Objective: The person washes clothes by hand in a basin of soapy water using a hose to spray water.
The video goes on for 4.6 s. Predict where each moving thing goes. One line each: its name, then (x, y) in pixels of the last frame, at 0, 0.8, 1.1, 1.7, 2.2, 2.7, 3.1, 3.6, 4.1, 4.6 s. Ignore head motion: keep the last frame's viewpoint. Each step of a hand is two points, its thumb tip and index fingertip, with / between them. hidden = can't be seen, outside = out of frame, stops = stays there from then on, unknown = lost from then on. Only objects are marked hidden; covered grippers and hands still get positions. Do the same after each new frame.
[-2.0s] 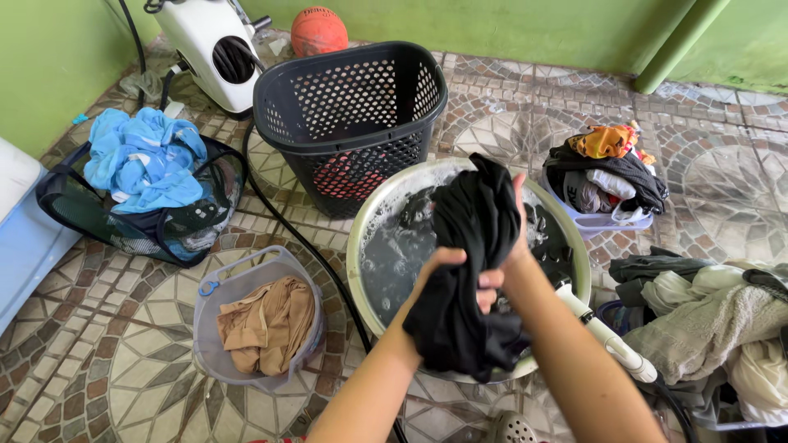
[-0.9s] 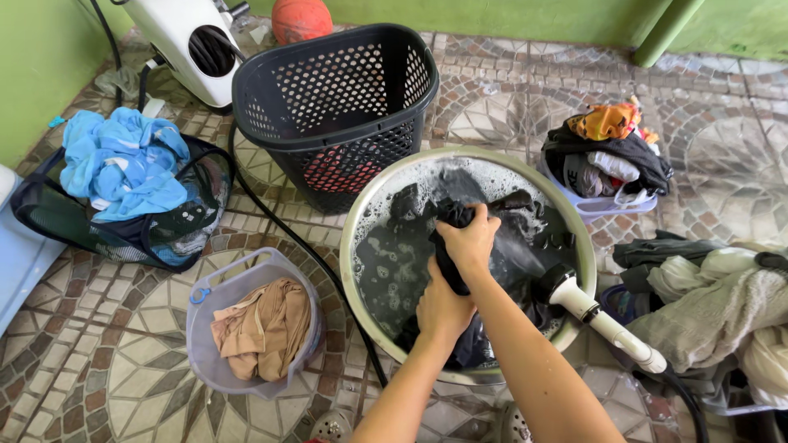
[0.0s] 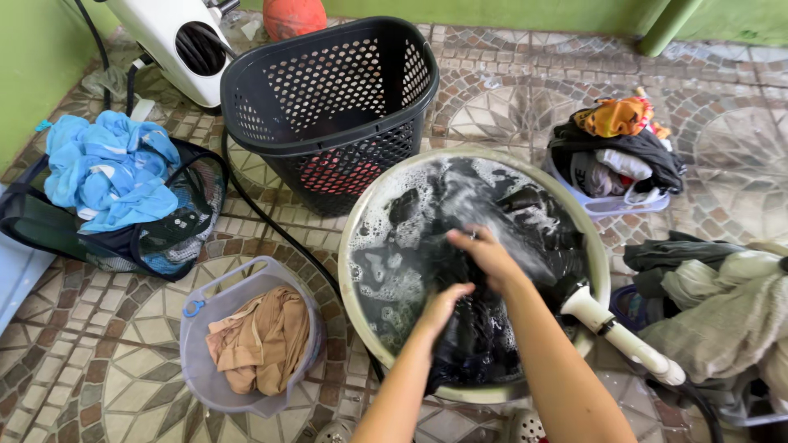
black garment: (468, 308) (465, 309) (465, 285) (468, 270) (462, 283) (466, 320) (449, 301) (450, 305) (451, 296) (450, 262)
left hand: (469, 286)/(469, 284) (448, 294)/(497, 313) (484, 303)/(493, 296) (496, 289)/(451, 256) (484, 307)/(445, 253) (474, 290)/(451, 286) (444, 277)/(467, 288) (444, 269)/(486, 286) (488, 302)/(486, 283) (487, 271)/(457, 261)
right hand: (455, 236)/(463, 227) (547, 212)/(462, 185) (492, 183)/(483, 173) (449, 210)/(466, 202) (459, 230)/(469, 221) (469, 236)/(485, 250) (466, 228)/(453, 212) (469, 211)/(444, 186) (452, 199)/(451, 189) (431, 196)/(443, 186)

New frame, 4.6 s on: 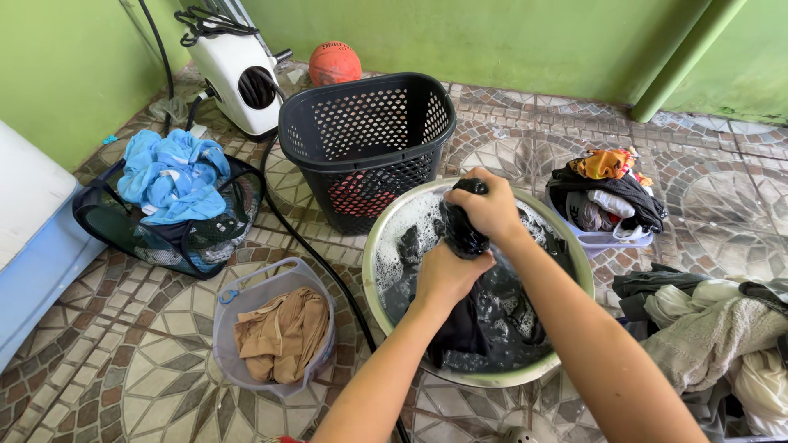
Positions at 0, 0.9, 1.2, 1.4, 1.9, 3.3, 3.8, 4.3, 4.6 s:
black garment: (462, 252) (405, 228) (390, 224) (392, 226) (400, 222) (331, 250) (351, 241) (370, 235) (399, 241)
left hand: (492, 258)/(468, 255) (436, 241)/(413, 224) (421, 230)/(399, 218) (427, 230)/(403, 221) (427, 223)/(421, 221) (303, 224)/(324, 217) (321, 221)/(350, 218) (365, 228)/(378, 225) (400, 239)/(404, 234)
right hand: (450, 197)/(460, 192) (432, 266)/(438, 229) (412, 304)/(427, 237) (404, 306)/(432, 234) (409, 281)/(448, 231) (406, 263)/(402, 250) (421, 222)/(377, 246) (396, 244)/(385, 252) (416, 253)/(407, 257)

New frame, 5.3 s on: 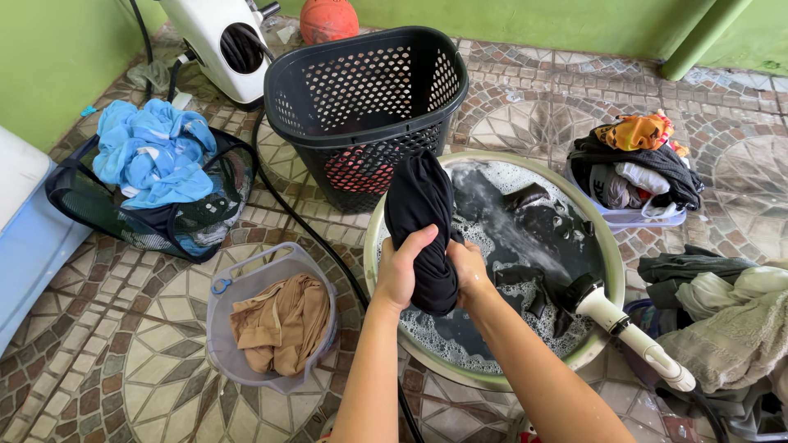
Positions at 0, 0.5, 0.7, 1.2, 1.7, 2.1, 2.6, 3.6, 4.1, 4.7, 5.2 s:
black garment: (421, 228) (412, 217) (395, 221) (404, 233) (405, 225) (377, 108) (363, 155) (363, 155) (363, 155) hidden hidden
black garment with gray panel: hidden hidden hidden hidden hidden hidden hidden (537, 324) (527, 306) (511, 285) (513, 253)
left hand: (427, 230)/(434, 229) (413, 214)/(426, 218) (372, 202)/(402, 208) (368, 203)/(405, 202) (326, 217)/(379, 236) (293, 218)/(344, 220) (282, 215)/(332, 213) (418, 215)/(442, 222) (451, 218)/(464, 225) (480, 251)/(482, 246) (461, 250)/(461, 244)
right hand: (443, 238)/(437, 246) (448, 221)/(431, 232) (461, 210)/(446, 208) (407, 273)/(410, 211) (411, 227)/(392, 217) (372, 87)/(352, 80) (358, 104)/(356, 100) (502, 298)/(498, 276) (500, 312)/(500, 293) (503, 238)/(499, 239) (560, 171)/(540, 175)

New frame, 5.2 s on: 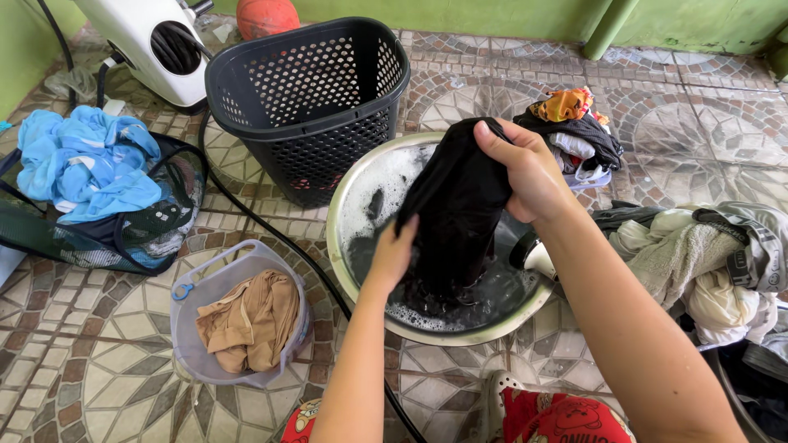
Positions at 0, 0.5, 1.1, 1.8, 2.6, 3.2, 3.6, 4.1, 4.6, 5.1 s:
black garment with gray panel: (456, 209) (416, 226) (421, 216) (423, 243) (429, 240) (413, 223) (432, 238) (454, 222) (463, 207) (402, 246)
left hand: (413, 218)/(414, 215) (351, 202)/(345, 187) (412, 261)/(396, 219) (393, 234)/(382, 231) (401, 248)/(389, 250) (398, 280)/(396, 271) (426, 242)/(423, 237) (456, 246)/(436, 221) (374, 237)/(376, 230) (380, 218)/(389, 223)
right hand: (483, 128)/(468, 134) (460, 201)/(474, 191) (415, 267)/(417, 218) (426, 237)/(428, 223) (460, 269)/(455, 263) (453, 275)/(443, 240) (431, 274)/(425, 224) (468, 196)/(456, 183) (512, 154)/(506, 138) (420, 229)/(412, 203)

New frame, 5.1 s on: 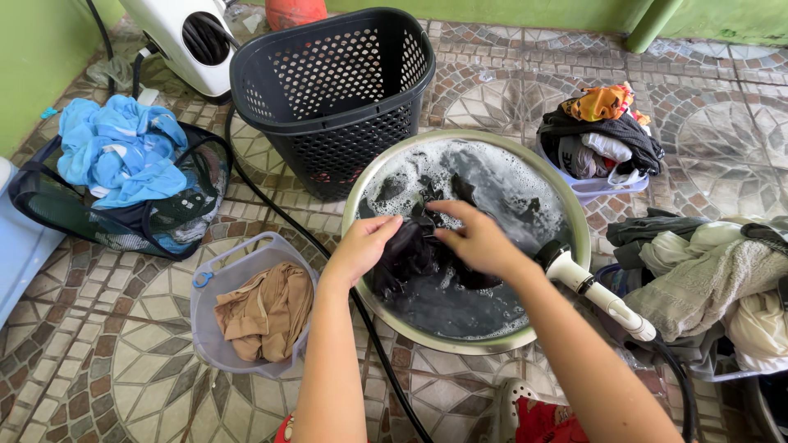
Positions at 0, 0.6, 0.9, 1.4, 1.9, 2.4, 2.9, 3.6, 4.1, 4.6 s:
black garment with gray panel: (419, 252) (417, 254) (409, 254) (426, 253) (450, 235) (429, 238) (414, 251) (428, 256) (449, 259) (427, 271)
left hand: (398, 221)/(407, 226) (393, 217)/(393, 230) (379, 214)/(383, 211) (421, 212)/(427, 208) (428, 234)/(411, 220) (384, 214)/(395, 213) (387, 219)/(392, 217) (374, 229)/(378, 219) (423, 261)/(403, 237) (385, 243)/(392, 236)
right hand: (439, 236)/(432, 208) (431, 231)/(426, 227) (435, 237)/(428, 235) (421, 245)/(418, 216) (462, 185)/(447, 179) (456, 204)/(449, 197) (418, 243)/(416, 238) (441, 239)/(437, 226) (469, 220)/(453, 210) (429, 272)/(429, 259)

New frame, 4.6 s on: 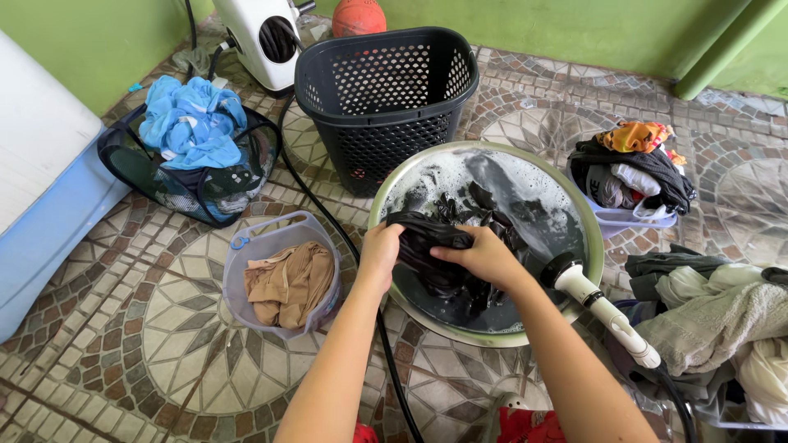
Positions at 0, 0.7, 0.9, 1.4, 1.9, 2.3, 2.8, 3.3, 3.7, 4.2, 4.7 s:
black garment with gray panel: (437, 256) (462, 249) (465, 250) (440, 248) (437, 255) (472, 238) (461, 254) (456, 255) (459, 257) (471, 262) (467, 255)
left hand: (402, 226)/(410, 222) (428, 242)/(426, 233) (434, 218)/(446, 223) (396, 191)/(415, 188) (420, 213)/(434, 216) (401, 232)/(398, 228) (429, 255)/(417, 277) (413, 228)/(411, 234) (436, 204)/(439, 209) (466, 256)/(448, 237) (428, 235)/(437, 229)
right hand: (438, 254)/(440, 245) (495, 209)/(470, 214) (509, 192)/(469, 208) (482, 219)/(474, 212) (468, 240)/(466, 230) (573, 191)/(583, 189) (467, 247)/(466, 238) (467, 273)/(463, 256) (480, 268)/(474, 249) (477, 230)/(475, 236) (487, 220)/(489, 217)

